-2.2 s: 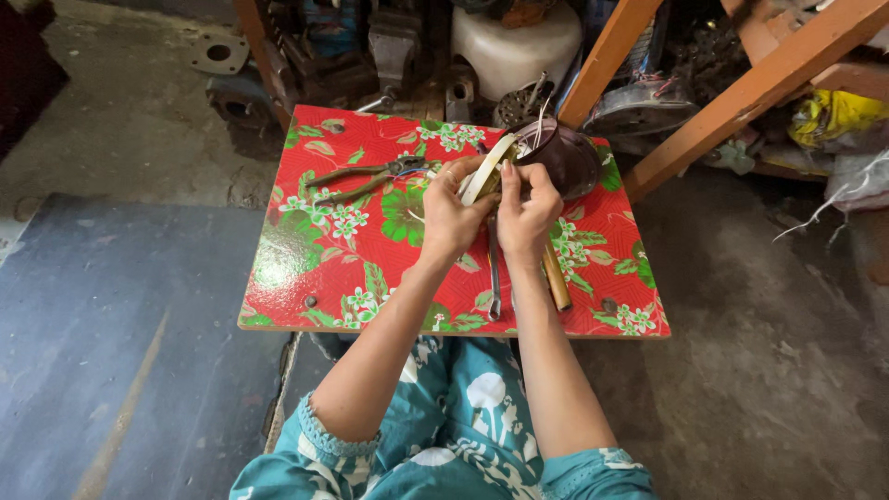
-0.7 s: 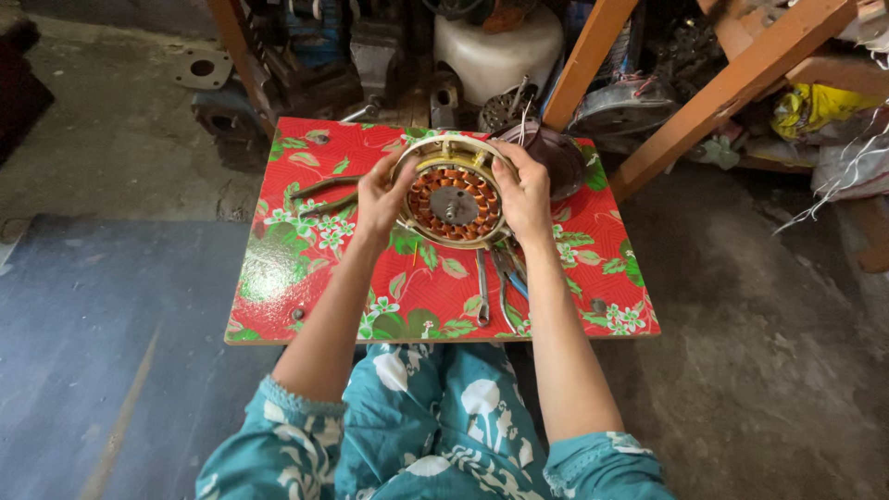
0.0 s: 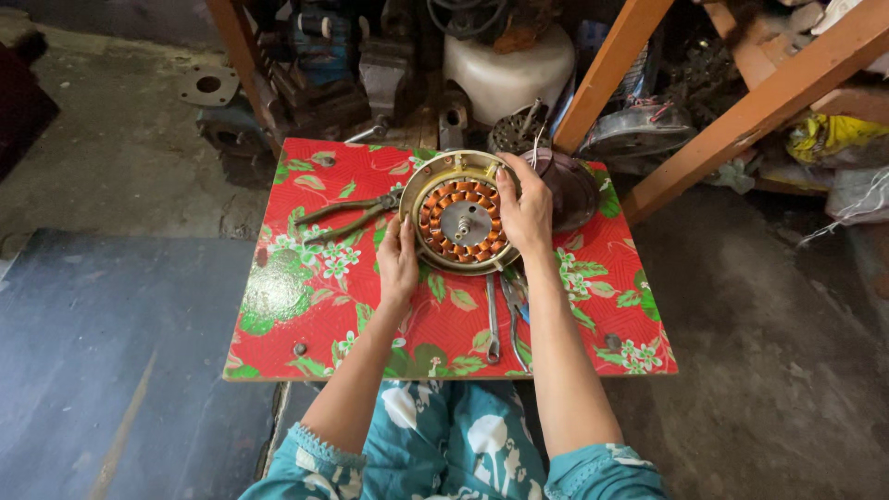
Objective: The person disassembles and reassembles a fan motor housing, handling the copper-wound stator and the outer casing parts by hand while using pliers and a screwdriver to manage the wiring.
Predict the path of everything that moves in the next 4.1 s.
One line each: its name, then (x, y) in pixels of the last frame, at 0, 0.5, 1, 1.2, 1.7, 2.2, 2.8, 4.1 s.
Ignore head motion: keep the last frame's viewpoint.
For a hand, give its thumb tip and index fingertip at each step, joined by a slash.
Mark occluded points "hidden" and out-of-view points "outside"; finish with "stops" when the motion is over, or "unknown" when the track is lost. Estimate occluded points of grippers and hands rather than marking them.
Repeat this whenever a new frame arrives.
left hand: (406, 225)/(404, 217) (394, 223)/(409, 239) (398, 231)/(402, 225) (402, 231)/(400, 222) (412, 231)/(414, 226) (407, 229)/(413, 230) (415, 265)/(400, 219) (422, 262)/(401, 224)
right hand: (501, 169)/(502, 153) (505, 175)/(501, 163) (502, 182)/(505, 162) (510, 213)/(531, 190) (515, 246)/(535, 226) (517, 246)/(517, 235) (506, 258)/(513, 239) (510, 255)/(511, 227)

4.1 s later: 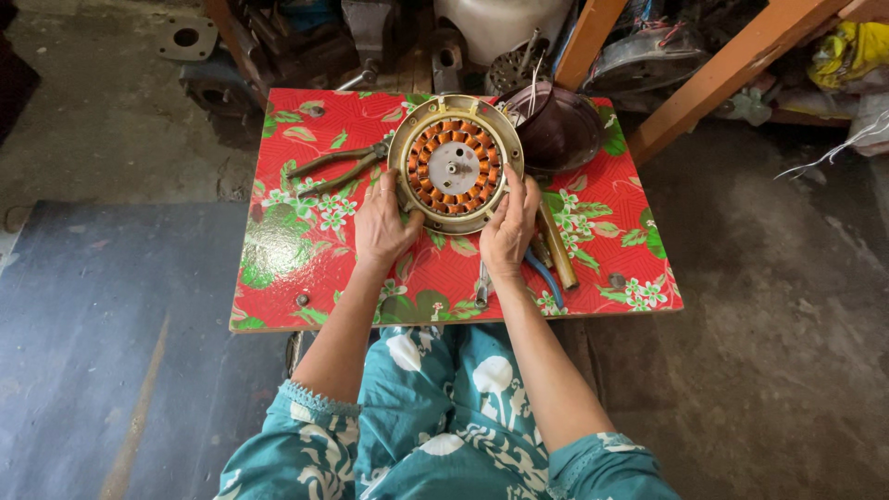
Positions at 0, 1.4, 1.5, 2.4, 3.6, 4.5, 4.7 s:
right hand: (507, 197)/(508, 166) (506, 204)/(500, 168) (506, 203)/(501, 170) (500, 193)/(508, 165) (446, 176)/(454, 161) stops

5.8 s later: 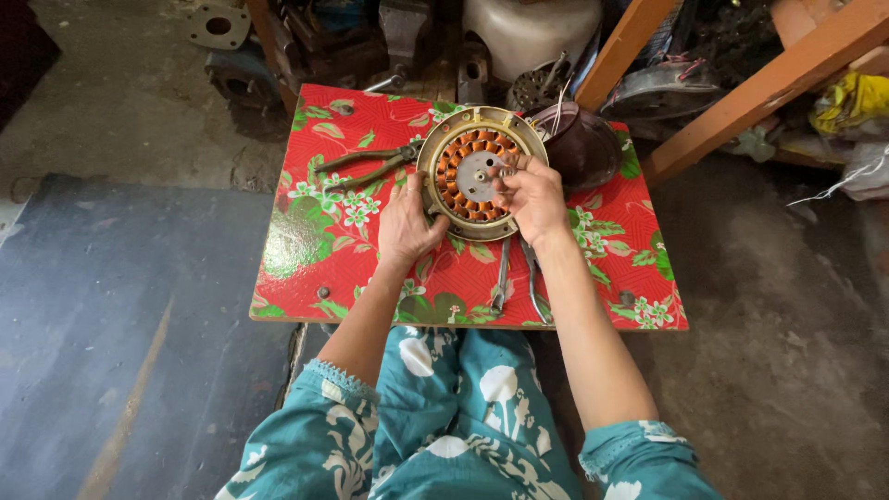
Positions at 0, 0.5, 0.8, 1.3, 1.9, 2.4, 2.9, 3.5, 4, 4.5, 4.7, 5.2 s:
left hand: (445, 216)/(421, 174) (444, 215)/(420, 173) (444, 213)/(419, 173) (444, 214)/(420, 172) (442, 213)/(420, 171) (442, 213)/(420, 171) (438, 215)/(418, 174) (484, 199)/(465, 167) (498, 186)/(474, 177) (470, 181)/(463, 177) stops
right hand: (507, 175)/(505, 163) (480, 182)/(486, 168) (477, 179)/(489, 173) (478, 175)/(488, 168) (600, 135)/(594, 125) (561, 101)/(555, 102) (556, 168)/(567, 150) (554, 197)/(558, 178) (553, 198)/(560, 184) (550, 200)/(552, 189) stops

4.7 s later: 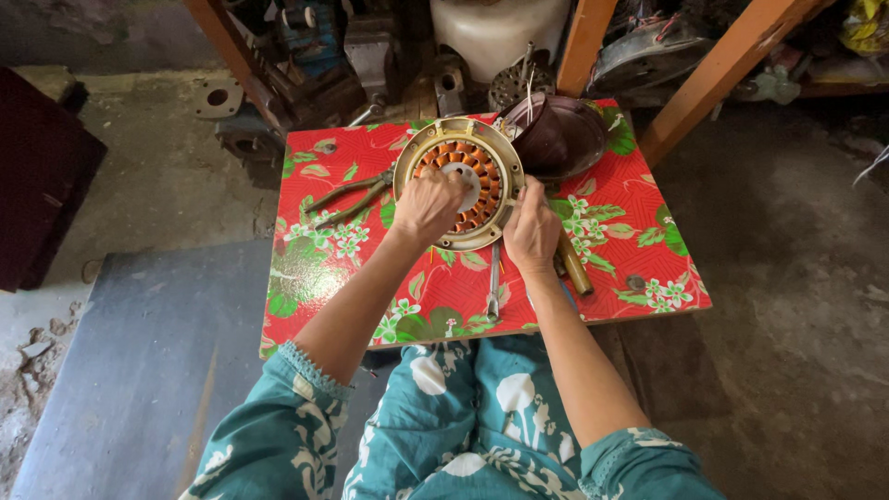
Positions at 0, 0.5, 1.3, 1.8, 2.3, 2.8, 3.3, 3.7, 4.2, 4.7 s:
cream round fan motor housing: (458, 183) (457, 184) (455, 185) (455, 184) (453, 185) (453, 184) (452, 185) (449, 188) (451, 213) (444, 207)
left hand: (447, 190)/(442, 183) (450, 191)/(443, 188) (376, 142)/(384, 155) (392, 184)/(408, 189) (390, 186)/(408, 193) (391, 187)/(408, 192) (389, 185)/(409, 191) (363, 186)/(403, 184) (376, 168)/(383, 170) (377, 172)/(395, 171)
right hand: (525, 193)/(526, 180) (520, 194)/(523, 178) (523, 190)/(523, 182) (511, 186)/(511, 193) (511, 183)/(512, 191) (513, 185)/(512, 197) (480, 204)/(502, 181) (474, 217)/(501, 182) (492, 211)/(505, 184) (477, 224)/(491, 186)

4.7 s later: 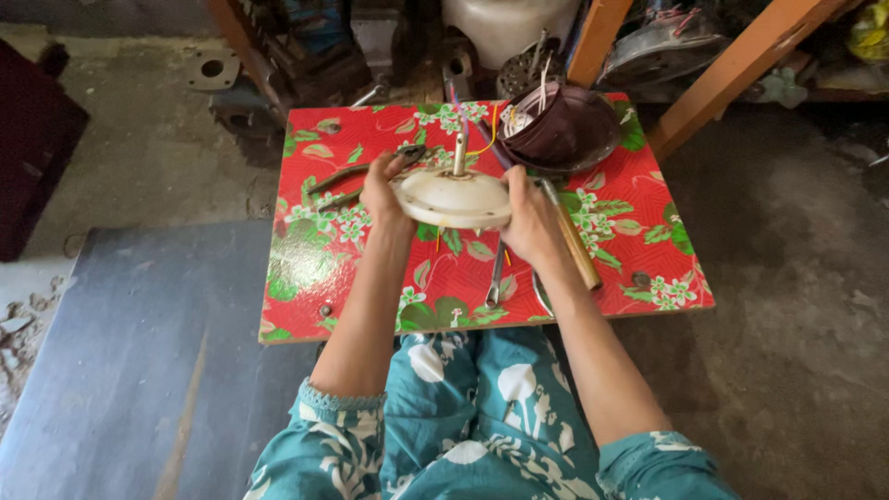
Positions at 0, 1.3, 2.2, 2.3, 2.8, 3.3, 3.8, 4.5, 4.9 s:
left hand: (385, 158)/(403, 157) (403, 184)/(413, 169) (382, 194)/(390, 171) (385, 194)/(390, 171) (394, 200)/(393, 169) (395, 198)/(393, 168) (395, 198)/(393, 167) (388, 186)/(396, 165) (379, 176)/(395, 164)
right hand: (488, 216)/(505, 179) (486, 175)/(518, 199) (479, 184)/(498, 187) (481, 186)/(498, 188) (488, 164)/(472, 172) (469, 217)/(473, 213) (459, 209)/(467, 203) (443, 273)/(476, 196) (453, 249)/(478, 190)

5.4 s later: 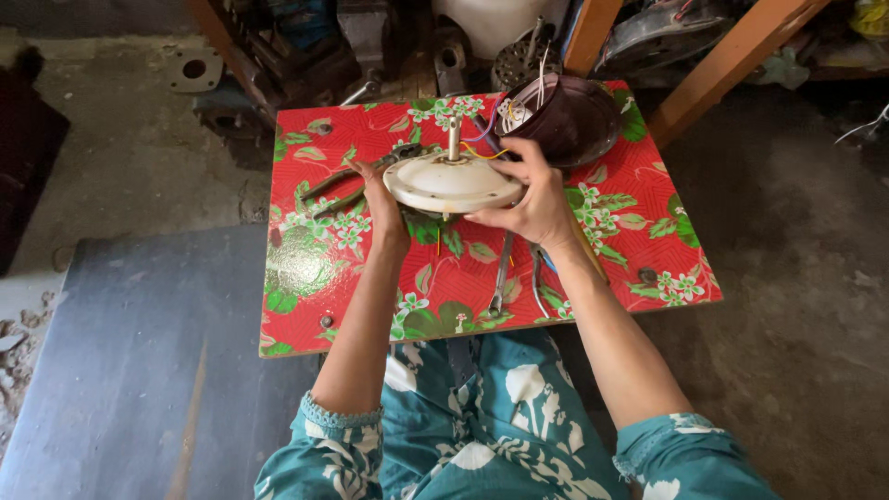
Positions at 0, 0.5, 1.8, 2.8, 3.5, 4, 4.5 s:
cream round fan motor housing: (453, 183) (449, 148) (460, 195) (460, 210) (460, 212) (457, 213) (459, 224)
copper-wound stator with shaft: hidden (445, 167) (458, 185) (458, 189) (454, 188) (454, 193) (454, 203)
left hand: (353, 164)/(400, 157) (345, 128)/(386, 135) (386, 155)/(394, 166) (388, 173)/(400, 189) (389, 178)/(399, 206) (389, 182)/(400, 212) (399, 177)/(402, 200)
right hand: (472, 217)/(502, 139) (479, 154)/(499, 130) (531, 152)/(510, 158) (521, 163)/(507, 174) (442, 189)/(462, 175) (445, 187)/(461, 185) (445, 199)/(462, 197)

